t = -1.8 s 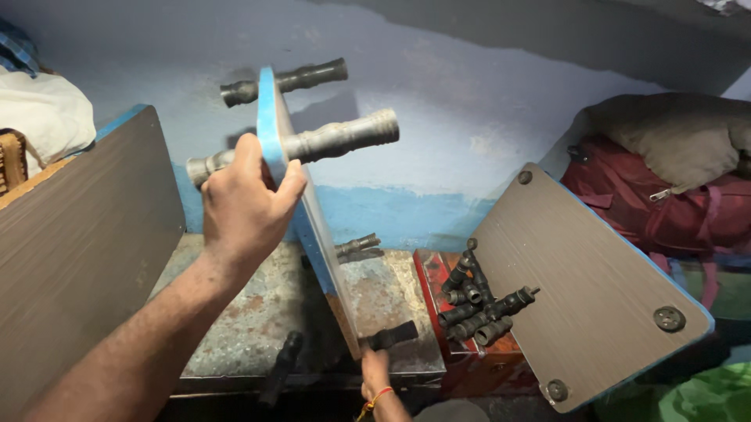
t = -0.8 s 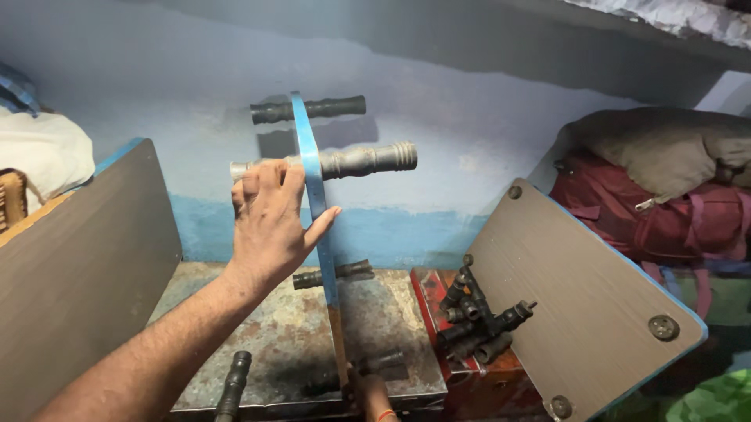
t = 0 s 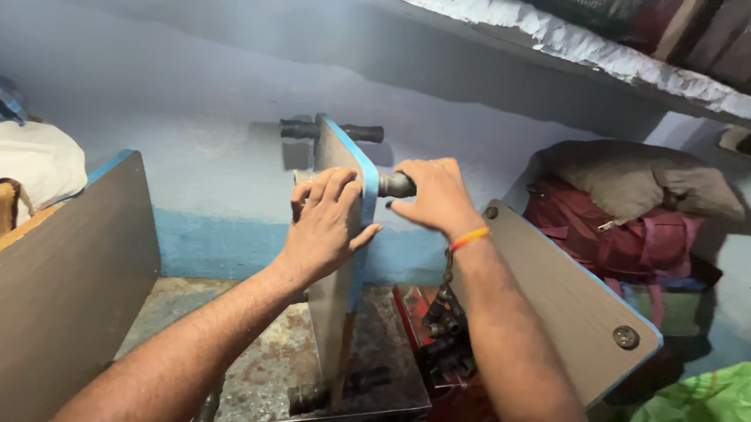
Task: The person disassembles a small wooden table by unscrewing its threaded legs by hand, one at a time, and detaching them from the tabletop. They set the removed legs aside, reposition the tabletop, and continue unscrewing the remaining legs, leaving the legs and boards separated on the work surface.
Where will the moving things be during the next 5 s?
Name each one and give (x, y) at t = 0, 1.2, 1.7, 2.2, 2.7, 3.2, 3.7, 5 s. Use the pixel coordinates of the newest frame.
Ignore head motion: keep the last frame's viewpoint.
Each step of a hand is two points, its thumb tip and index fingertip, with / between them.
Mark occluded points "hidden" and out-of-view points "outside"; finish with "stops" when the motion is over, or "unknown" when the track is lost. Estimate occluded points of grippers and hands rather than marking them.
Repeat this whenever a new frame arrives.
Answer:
left hand: (375, 229)/(358, 181) (337, 177)/(334, 179) (335, 188)/(331, 182) stops
right hand: (396, 203)/(402, 174) (396, 203)/(396, 195) (392, 202)/(392, 176) (396, 203)/(397, 180) (395, 205)/(396, 173) (402, 199)/(400, 178) (390, 201)/(389, 175) (397, 200)/(393, 179)

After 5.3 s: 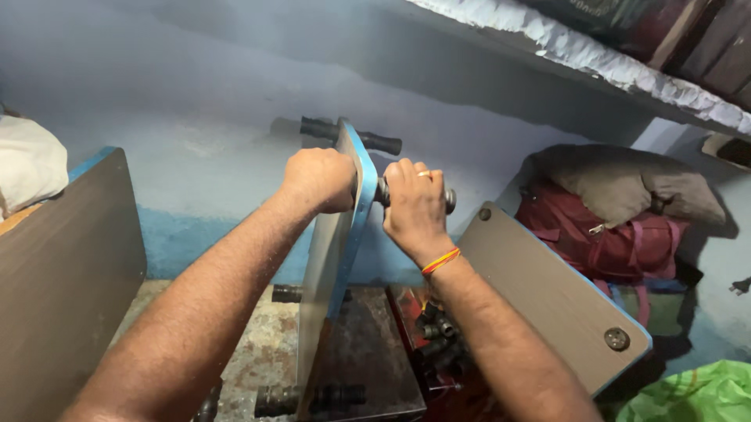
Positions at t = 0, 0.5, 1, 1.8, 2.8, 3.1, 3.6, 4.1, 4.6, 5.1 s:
blue-edged wooden tabletop with legs: (331, 260) (330, 260) (332, 265) (337, 258) (343, 255) (341, 250) (337, 246) (330, 242) (343, 246) (360, 249)
long dusty gray table leg: (417, 195) (413, 193) (384, 265) hidden hidden hidden hidden hidden hidden hidden
short dusty gray leg with screw: (327, 183) (327, 183) (328, 186) (335, 185) (237, 361) (225, 407) (135, 403) (134, 403) (141, 405) (141, 405)
left hand: (338, 197)/(334, 189) (337, 197)/(334, 190) (336, 194)/(334, 189) (340, 193)/(339, 188) (241, 343)/(243, 338) (238, 389)/(222, 385) (159, 399)/(138, 379) (152, 382)/(145, 380) outside (346, 346)/(340, 335)
right hand: (399, 206)/(392, 181) (392, 204)/(383, 186) (386, 239)/(381, 218) (307, 364)/(337, 321) (321, 309)/(331, 331) (319, 311)/(327, 334) (314, 312)/(325, 336) (311, 310)/(323, 334) (318, 314)/(329, 338) (333, 322)/(342, 329)

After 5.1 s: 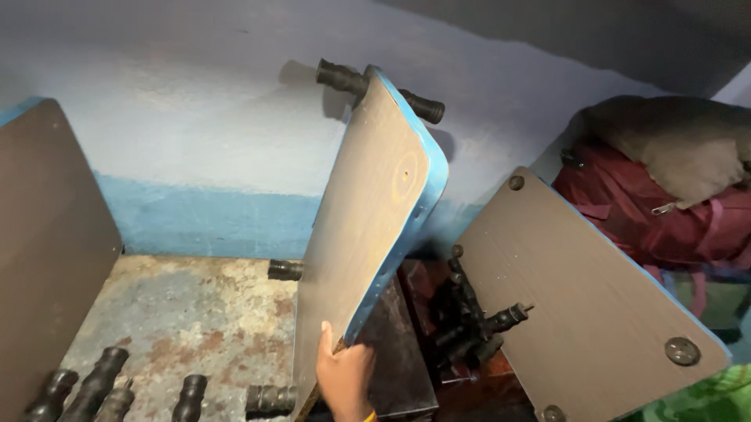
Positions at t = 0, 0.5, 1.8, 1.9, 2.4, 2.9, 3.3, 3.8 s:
blue-edged wooden tabletop with legs: (361, 229) (376, 225) (364, 223) (364, 227) (359, 226) (358, 221) (350, 221) (347, 222)
long dusty gray table leg: hidden hidden outside outside outside (120, 419) (122, 414) (143, 413)
left hand: (343, 344)/(336, 328) (323, 338)/(355, 324) outside outside outside/(95, 410) outside/(113, 409) outside/(115, 403) (143, 421)/(126, 408)
right hand: (324, 324)/(337, 330) (332, 333)/(366, 309) (324, 318)/(334, 346) (323, 320)/(333, 347) (322, 317)/(334, 341) (320, 314)/(334, 343) (314, 311)/(331, 341) (311, 312)/(325, 337)

